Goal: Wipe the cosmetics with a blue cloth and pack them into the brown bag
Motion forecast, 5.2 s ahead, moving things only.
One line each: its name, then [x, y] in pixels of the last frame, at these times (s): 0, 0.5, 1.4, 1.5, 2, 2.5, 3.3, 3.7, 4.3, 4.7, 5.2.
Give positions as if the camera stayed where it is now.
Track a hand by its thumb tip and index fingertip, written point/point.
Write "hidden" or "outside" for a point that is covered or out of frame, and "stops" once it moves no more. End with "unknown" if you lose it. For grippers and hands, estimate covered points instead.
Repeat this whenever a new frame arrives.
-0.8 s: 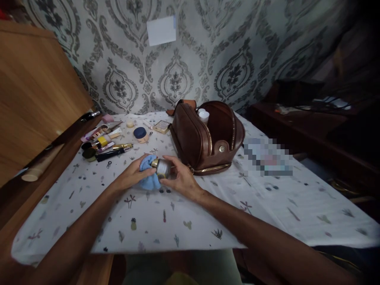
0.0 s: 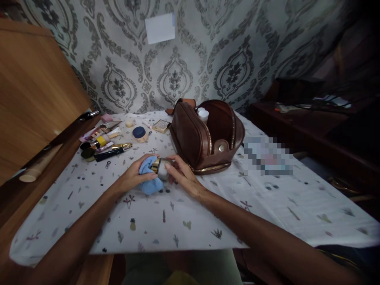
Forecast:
blue cloth: [149, 176] [149, 176] [148, 177] [148, 178] [146, 166] [156, 165] [151, 168] [153, 170] [141, 174] [147, 177] [145, 172]
frosted jar with gold lid: [162, 168] [161, 168] [158, 169] [159, 172] [157, 184] [158, 176] [160, 173] [161, 171] [155, 168] [159, 161] [162, 161]
left hand: [158, 175]/[158, 157] [159, 174]/[157, 160] [151, 167]/[147, 175] [152, 166]/[147, 176] [151, 158]/[147, 151] [154, 164]/[162, 158] [155, 165]/[160, 161] [156, 169]/[161, 162] [149, 153]/[150, 168] [147, 156]/[156, 172] [151, 154]/[148, 169]
right hand: [164, 164]/[165, 161] [162, 164]/[161, 167] [156, 184]/[158, 174] [156, 188]/[159, 175] [154, 190]/[154, 173] [156, 179]/[161, 165] [159, 173]/[159, 161] [160, 171]/[161, 161] [162, 177]/[159, 158] [162, 173]/[164, 155] [167, 172]/[159, 161]

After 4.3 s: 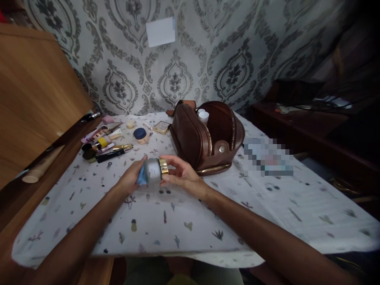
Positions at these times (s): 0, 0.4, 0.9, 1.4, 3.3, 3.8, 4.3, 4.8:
blue cloth: [142, 175] [149, 178] [146, 173] [143, 168] [168, 171] stops
frosted jar with gold lid: [156, 169] [160, 162] [163, 162] [157, 170] [165, 166] [164, 166] [164, 167] [221, 100]
left hand: [150, 154]/[151, 169] [148, 157]/[157, 173] [152, 155]/[149, 170] [146, 155]/[146, 167] [168, 175]/[166, 156] [169, 175]/[166, 156] [170, 176]/[167, 157] [233, 109]/[216, 85]

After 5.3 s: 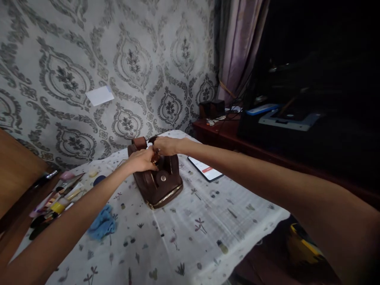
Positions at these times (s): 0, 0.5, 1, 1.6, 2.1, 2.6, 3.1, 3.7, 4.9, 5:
frosted jar with gold lid: [156, 158] hidden hidden hidden hidden [159, 167] stops
left hand: [156, 169]/[154, 157] [158, 170]/[156, 164] [155, 170]/[156, 165] [157, 172]/[156, 167] [161, 169]/[155, 166] [156, 166]/[155, 162] [156, 159]/[155, 155] [150, 160]/[149, 159] [151, 154]/[153, 149] [152, 153]/[154, 146]
right hand: [160, 153]/[157, 155] [162, 152]/[157, 151] [163, 151]/[157, 155] [159, 150]/[154, 153] [158, 148]/[153, 148] [160, 149]/[154, 149] [156, 150]/[151, 149] [158, 150]/[153, 148] [160, 148]/[156, 147] [161, 148]/[156, 147]

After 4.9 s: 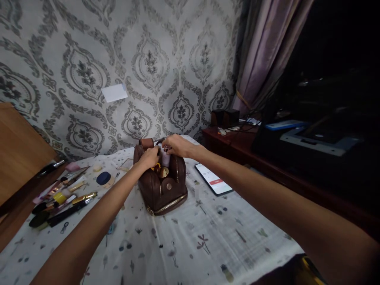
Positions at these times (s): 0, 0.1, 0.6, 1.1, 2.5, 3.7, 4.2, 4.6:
blue cloth: [111, 228] [111, 228] [111, 228] [111, 228] [86, 224] [95, 226] [97, 229] [98, 230]
square gold and black compact: [126, 165] [126, 165] [126, 165] [126, 165] [126, 165] [130, 164] [127, 174] [124, 181]
left hand: [157, 156]/[159, 151] [158, 156]/[161, 149] [162, 166]/[160, 162] [160, 174]/[160, 170] [117, 205]/[120, 200] [131, 166]/[133, 160] [131, 172]/[126, 167] [125, 180]/[122, 177]
right hand: [168, 152]/[164, 150] [168, 152]/[164, 151] [169, 151]/[164, 150] [167, 153]/[163, 150] [117, 230]/[117, 236] [112, 224]/[107, 230] stops

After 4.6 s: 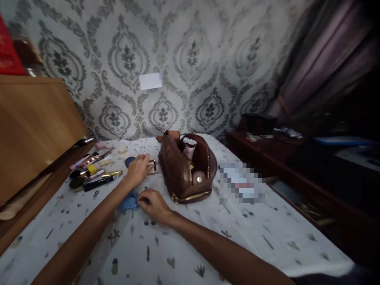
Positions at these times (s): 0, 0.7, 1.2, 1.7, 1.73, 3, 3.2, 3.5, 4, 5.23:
blue cloth: [129, 203] [122, 195] stops
square gold and black compact: [151, 166] [151, 179] stops
left hand: [152, 165]/[150, 162] [146, 179]/[148, 180] [145, 180]/[149, 178] [146, 181]/[150, 177] [146, 181]/[150, 177] [146, 181]/[150, 178] [146, 181]/[150, 177] [146, 181]/[149, 177] [145, 182]/[148, 175] [102, 148]/[98, 148]
right hand: [139, 202]/[136, 204] [151, 197]/[149, 200] [151, 200]/[147, 202] [149, 203]/[146, 204] [148, 204]/[146, 204] [195, 147]/[192, 146] [193, 148]/[190, 148] [192, 147]/[187, 146] [143, 204]/[140, 194] [152, 196]/[144, 190]

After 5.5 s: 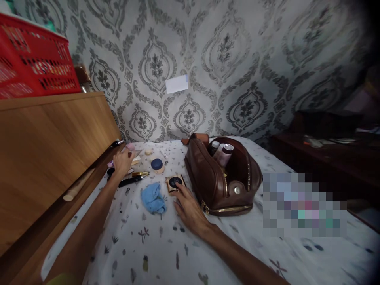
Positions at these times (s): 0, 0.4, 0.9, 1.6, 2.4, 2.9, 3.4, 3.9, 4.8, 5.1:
blue cloth: [153, 198] [153, 198] [156, 204] [133, 180] [133, 182] [138, 183] [143, 186] [176, 205] [177, 208] [178, 210]
beige cosmetic tube: [126, 155] [145, 176] [160, 185] [158, 190] [158, 190] [165, 200] [165, 196] [177, 199] hidden hidden
left hand: [134, 153]/[129, 154] [156, 182]/[150, 180] [163, 206]/[163, 201] [151, 175]/[158, 171] [158, 179]/[158, 182] [151, 190]/[152, 188] [140, 184]/[141, 183] [172, 199]/[174, 196] [170, 198]/[171, 193] [172, 199]/[172, 193]
right hand: [177, 202]/[170, 195] [173, 205]/[168, 193] [173, 202]/[170, 186] [176, 202]/[171, 187] [175, 201]/[171, 186] [163, 222]/[167, 203] [172, 210]/[174, 200] [174, 206]/[174, 199] [194, 234]/[191, 221] [194, 236]/[193, 230]

